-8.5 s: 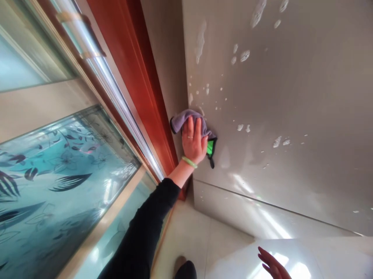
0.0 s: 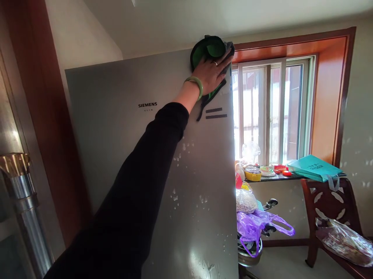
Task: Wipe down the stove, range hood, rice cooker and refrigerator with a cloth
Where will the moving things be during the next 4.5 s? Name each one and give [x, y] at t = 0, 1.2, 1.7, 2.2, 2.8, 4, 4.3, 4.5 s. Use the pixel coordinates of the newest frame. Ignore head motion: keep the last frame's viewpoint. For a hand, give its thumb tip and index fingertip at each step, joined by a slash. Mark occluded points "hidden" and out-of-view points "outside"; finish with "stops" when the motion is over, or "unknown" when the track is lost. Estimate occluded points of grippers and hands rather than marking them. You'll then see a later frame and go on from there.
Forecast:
gray-purple and green cleaning cloth: [211, 60] [166, 108] [182, 106] [199, 143] [202, 141] [104, 149] [172, 117] [192, 102]
left hand: [225, 74]/[234, 58] [183, 118]/[183, 99] [197, 119]/[199, 101] [210, 159]/[212, 140] [183, 137]/[191, 124] [100, 181]/[99, 170] unknown

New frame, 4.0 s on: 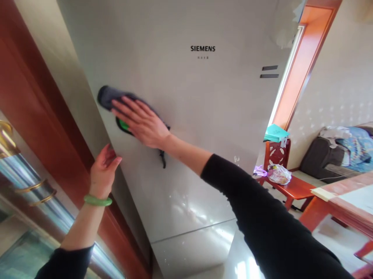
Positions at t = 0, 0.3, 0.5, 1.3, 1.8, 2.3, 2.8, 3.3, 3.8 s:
gray-purple and green cleaning cloth: [128, 112] [224, 70] [242, 53] [126, 138] [125, 139] [132, 145] [204, 104] [247, 113] [225, 126]
right hand: [131, 124]/[114, 107] [211, 75]/[216, 51] [229, 45]/[243, 26] [120, 152]/[100, 140] [118, 156]/[106, 140] [129, 156]/[124, 156] [197, 116]/[196, 101] [234, 125]/[237, 107] [212, 137]/[205, 126]

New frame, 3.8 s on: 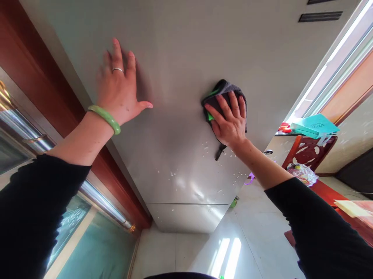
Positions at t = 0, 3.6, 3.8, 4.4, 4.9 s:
gray-purple and green cleaning cloth: [225, 105] [247, 118] [262, 141] [190, 137] [158, 125]
right hand: [206, 117]/[201, 102] [231, 125]/[239, 110] [262, 138]/[276, 127] [181, 148]/[179, 136] [138, 134]/[136, 120]

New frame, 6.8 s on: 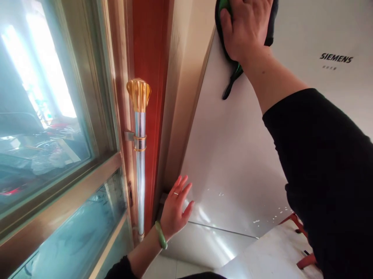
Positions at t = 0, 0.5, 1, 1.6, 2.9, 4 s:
gray-purple and green cleaning cloth: [245, 23] [198, 134] [210, 101] [198, 134] [189, 148] [188, 150]
left hand: [191, 200]/[193, 183] [192, 203]/[194, 186] [204, 151]/[202, 130] [199, 160]/[201, 143] [194, 153]/[191, 143] [191, 154]/[190, 145]
right hand: [220, 8]/outside [181, 142]/[182, 140] [198, 119]/[191, 101] [193, 143]/[191, 126] [263, 220]/[252, 214] [261, 231]/[248, 223]

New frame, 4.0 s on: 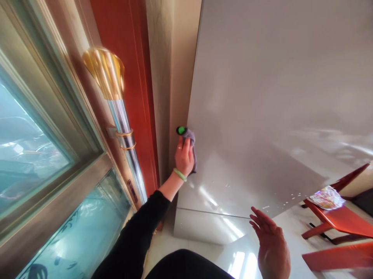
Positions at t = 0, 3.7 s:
gray-purple and green cleaning cloth: [186, 141] [206, 11]
left hand: [191, 145]/[189, 134] outside/[243, 2]

